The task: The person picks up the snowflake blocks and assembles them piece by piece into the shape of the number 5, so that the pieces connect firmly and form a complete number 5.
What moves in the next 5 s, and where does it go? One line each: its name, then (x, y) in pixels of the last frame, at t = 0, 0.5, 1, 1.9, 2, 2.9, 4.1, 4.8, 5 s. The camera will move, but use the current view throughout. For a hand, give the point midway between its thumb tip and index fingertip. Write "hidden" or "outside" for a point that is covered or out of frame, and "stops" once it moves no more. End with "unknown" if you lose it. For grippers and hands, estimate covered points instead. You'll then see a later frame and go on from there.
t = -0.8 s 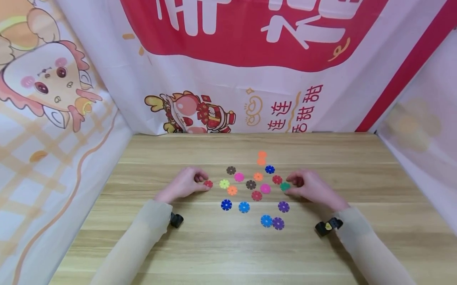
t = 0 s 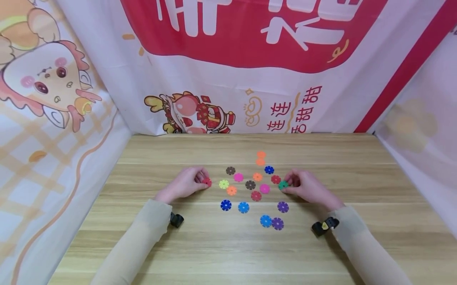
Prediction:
red snowflake block: (207, 183) (214, 180) (222, 177) (236, 179) (237, 179) (242, 182) (244, 184) (252, 181) (252, 181)
green snowflake block: (283, 185) (281, 183) (275, 178) (257, 180) (255, 180) (251, 182) (253, 185) (261, 182) (261, 181)
left hand: (206, 183) (210, 180) (219, 180) (233, 182) (234, 182) (240, 184) (242, 185) (224, 181) (223, 183)
right hand: (279, 186) (278, 181) (273, 176) (255, 177) (254, 177) (250, 178) (248, 186) (254, 183) (255, 183)

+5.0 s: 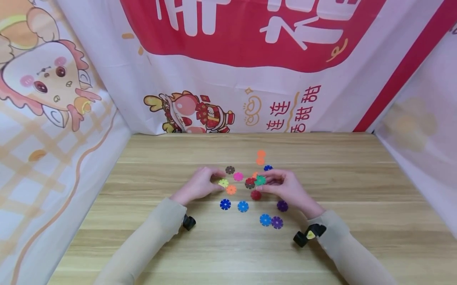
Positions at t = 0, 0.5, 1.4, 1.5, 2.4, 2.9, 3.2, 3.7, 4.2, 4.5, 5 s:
yellow snowflake block: (224, 183) (223, 183) (224, 184) (226, 182) (238, 183) (239, 182) (241, 183) (242, 184) stops
left hand: (222, 182) (220, 182) (221, 181) (222, 180) (232, 178) (233, 178) (234, 179) (235, 180) stops

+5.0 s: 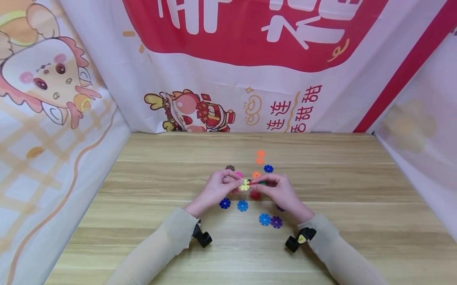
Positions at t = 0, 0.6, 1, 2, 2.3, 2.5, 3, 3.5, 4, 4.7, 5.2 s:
orange snowflake block: (232, 190) (232, 190) (232, 190) (232, 189) (232, 188) (233, 188) (234, 185) (238, 184) (240, 186) (241, 187) (243, 189)
left hand: (239, 180) (230, 178) (230, 186) (229, 189) (229, 189) (229, 187) (231, 186) (235, 186) (237, 187) (238, 189) (240, 191)

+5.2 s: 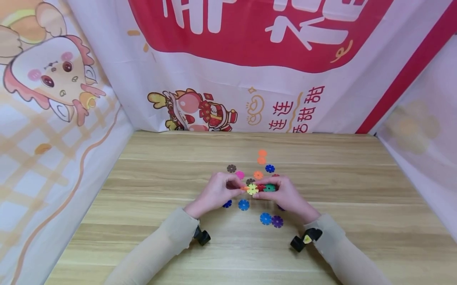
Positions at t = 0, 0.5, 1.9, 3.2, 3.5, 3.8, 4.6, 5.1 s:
dark blue snowflake block: (227, 204) (227, 204) (226, 202) (226, 199) (227, 194) (230, 188) (239, 185) (241, 186)
left hand: (241, 190) (238, 186) (224, 202) (223, 199) (223, 191) (227, 184) (234, 179) (237, 180)

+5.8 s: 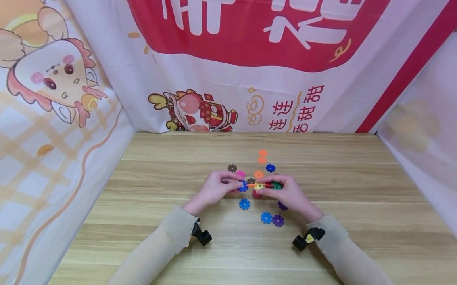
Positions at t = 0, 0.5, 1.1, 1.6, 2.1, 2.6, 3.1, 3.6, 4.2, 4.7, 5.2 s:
orange snowflake block: (251, 185) (253, 188) (253, 187) (254, 187) (257, 184) (259, 184) (258, 184) (258, 183) (258, 183) (259, 181) (261, 178)
dark blue snowflake block: (243, 187) (245, 189) (246, 188) (246, 187) (248, 183) (250, 183) (249, 182) (250, 183) (250, 183) (250, 181) (252, 177)
brown snowflake block: (232, 168) (232, 168) (232, 168) (232, 168) (232, 168) (233, 168) (233, 168) (234, 169) (233, 168) (232, 169) (239, 177)
left hand: (239, 182) (241, 185) (243, 183) (242, 182) (231, 171) (228, 165) (229, 168) (229, 168) (228, 168) (228, 170) (234, 179)

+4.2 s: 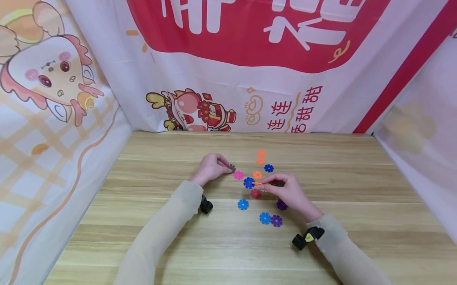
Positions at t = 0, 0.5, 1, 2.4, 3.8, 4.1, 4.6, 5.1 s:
red snowflake block: hidden hidden hidden (263, 200) (257, 209) (254, 209) (256, 207) (260, 206)
green snowflake block: (279, 184) (279, 183) hidden (266, 208) (257, 217) (254, 218) (255, 216) (260, 215)
dark blue snowflake block: (248, 183) (249, 181) (251, 178) (253, 177) (254, 182) (254, 183) (255, 181) (259, 180)
brown snowflake block: (231, 168) (231, 169) (238, 177) (244, 178) (245, 182) (246, 182) (246, 179) (250, 179)
left hand: (227, 168) (226, 170) (233, 179) (241, 180) (243, 183) (243, 182) (240, 179) (237, 173)
right hand: (256, 184) (257, 182) (258, 177) (254, 175) (254, 180) (254, 180) (255, 179) (258, 177)

